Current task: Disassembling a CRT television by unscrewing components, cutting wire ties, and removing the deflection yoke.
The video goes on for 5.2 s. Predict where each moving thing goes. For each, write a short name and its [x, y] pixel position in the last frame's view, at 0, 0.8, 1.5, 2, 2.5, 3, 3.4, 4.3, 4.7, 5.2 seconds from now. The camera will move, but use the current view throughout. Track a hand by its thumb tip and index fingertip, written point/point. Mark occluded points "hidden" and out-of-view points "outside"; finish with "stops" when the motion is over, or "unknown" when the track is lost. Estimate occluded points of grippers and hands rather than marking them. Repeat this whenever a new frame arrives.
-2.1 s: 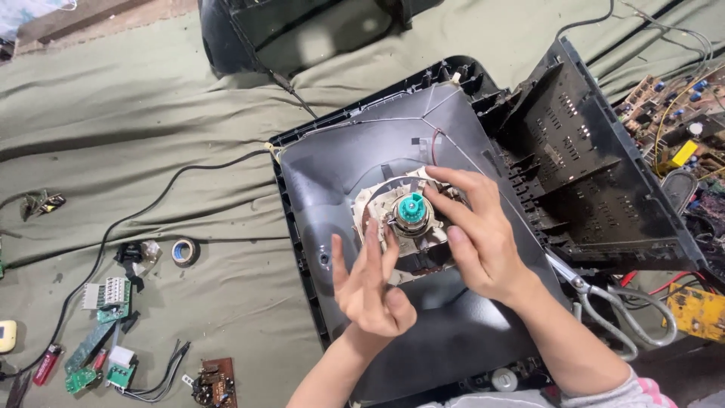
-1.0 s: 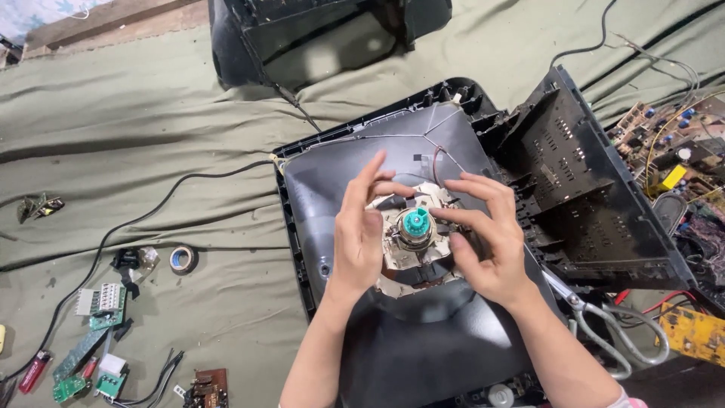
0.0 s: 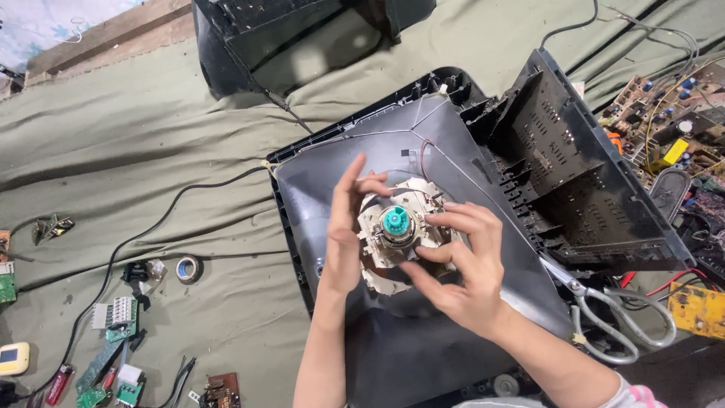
left hand: [330, 237]/[360, 155] [382, 314]/[370, 247] [424, 274]/[332, 219] [400, 253]/[341, 197] [388, 255]/[340, 177] [395, 259]/[326, 201] [405, 264]/[344, 197] [407, 263]/[359, 217] [405, 262]/[356, 220] [369, 224]/[363, 187]
right hand: [400, 260]/[419, 253] [437, 279]/[420, 259] [437, 278]/[419, 250] [450, 249]/[440, 230] [452, 238]/[435, 220] [402, 252]/[416, 204] [408, 248]/[411, 205] [420, 247]/[403, 189] [418, 243]/[400, 189] [418, 214]/[394, 200]

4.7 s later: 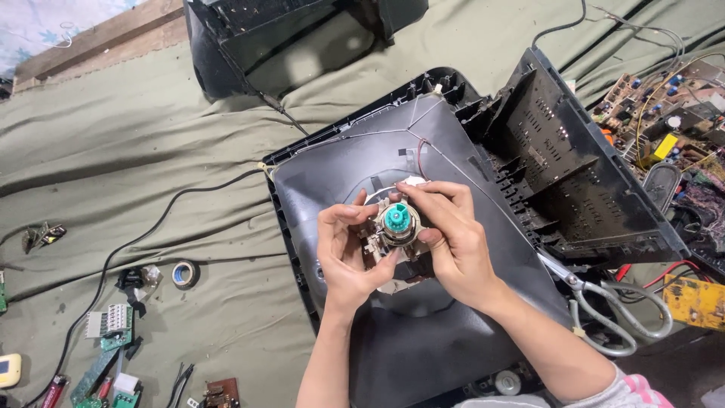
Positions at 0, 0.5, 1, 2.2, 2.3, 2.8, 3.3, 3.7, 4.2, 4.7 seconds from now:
left hand: [405, 255]/[355, 214] [369, 218]/[362, 183] [374, 198]/[366, 178] [386, 254]/[358, 183] [397, 275]/[356, 186] [412, 243]/[337, 191] [414, 249]/[335, 200] [372, 238]/[331, 189] [382, 237]/[369, 185] [370, 207]/[366, 182]
right hand: [418, 234]/[399, 182] [417, 206]/[393, 194] [408, 205]/[401, 211] [414, 227]/[402, 205] [414, 263]/[396, 198] [399, 245]/[402, 194] [403, 245]/[401, 192] [402, 247]/[411, 188] [403, 248]/[418, 213] [406, 241]/[419, 235]

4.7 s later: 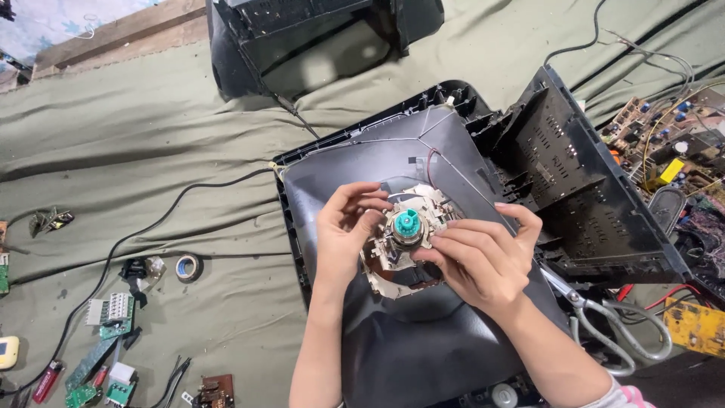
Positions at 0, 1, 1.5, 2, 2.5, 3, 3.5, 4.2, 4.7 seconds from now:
left hand: [382, 211]/[378, 186] [387, 208]/[357, 200] [390, 205]/[367, 196] [384, 212]/[375, 193] [439, 268]/[390, 194] [435, 244]/[367, 210] [437, 251]/[353, 202] [372, 252]/[384, 214] [400, 249]/[392, 217]
right hand: [417, 246]/[430, 241] [417, 243]/[429, 236] [430, 222]/[416, 208] [428, 233]/[412, 209] [426, 242]/[413, 211] [429, 237]/[413, 214] [429, 213]/[420, 217] [434, 230]/[427, 220] [411, 257]/[424, 202]

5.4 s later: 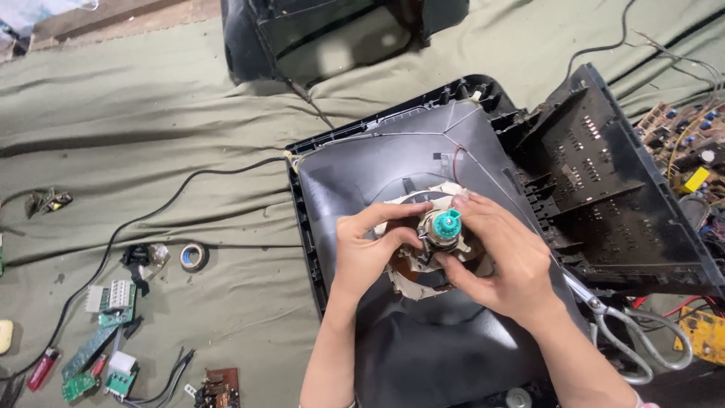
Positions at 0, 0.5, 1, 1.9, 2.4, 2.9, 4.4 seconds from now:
white deflection yoke with copper coils: [433, 241] [436, 239] [439, 241] [439, 238] [440, 237] stops
left hand: [434, 237]/[423, 208] [442, 253]/[419, 232] [442, 279]/[418, 203] [412, 220]/[414, 199] [419, 206]/[420, 183] [409, 205]/[398, 198] [412, 175]/[437, 160]
right hand: [440, 247]/[455, 211] [452, 250]/[457, 209] [452, 259]/[458, 208] [459, 245]/[467, 224] [458, 244]/[465, 231] [460, 238]/[465, 244] [454, 235]/[463, 234]

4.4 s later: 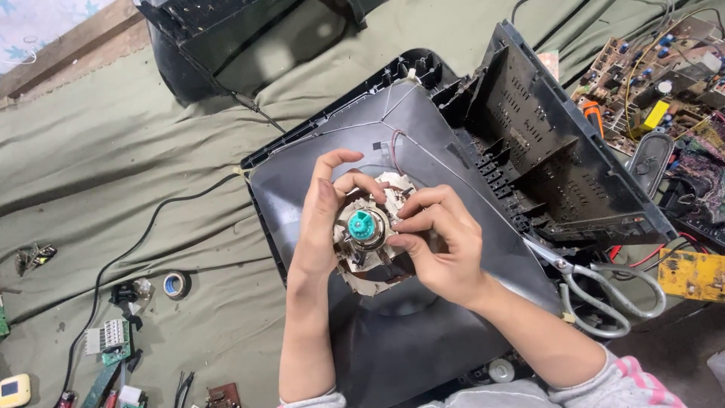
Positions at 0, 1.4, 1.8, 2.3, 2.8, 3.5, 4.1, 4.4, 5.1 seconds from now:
left hand: [325, 183]/[361, 157] [341, 203]/[368, 173] [343, 246]/[360, 181] [334, 229]/[372, 179] [355, 200]/[367, 167] [396, 254]/[332, 212] [388, 251]/[321, 228] [375, 254]/[326, 223] [374, 263]/[332, 205]
right hand: [385, 234]/[396, 230] [384, 241]/[382, 177] [388, 248]/[374, 186] [403, 236]/[394, 171] [399, 233]/[382, 205] [400, 249]/[390, 229] [392, 237]/[393, 235] [390, 246]/[395, 245] [394, 204]/[373, 201]

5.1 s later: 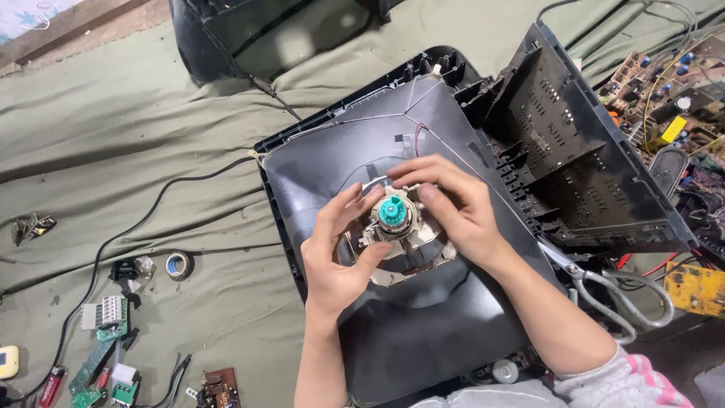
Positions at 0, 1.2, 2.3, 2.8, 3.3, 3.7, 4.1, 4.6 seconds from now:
white deflection yoke with copper coils: [397, 228] [390, 236] [389, 219] [392, 215] [392, 203] [399, 203] [398, 210] [403, 208]
left hand: [395, 246]/[357, 186] [404, 255]/[376, 211] [399, 250]/[344, 193] [405, 259]/[347, 179] [402, 263]/[320, 181] [404, 257]/[321, 184] [396, 263]/[352, 183] [385, 258]/[355, 184]
right hand: [420, 189]/[397, 185] [410, 205]/[404, 205] [409, 247]/[423, 159] [426, 219]/[409, 168] [414, 237]/[415, 157] [421, 238]/[421, 152] [425, 227]/[418, 163] [455, 216]/[456, 175]

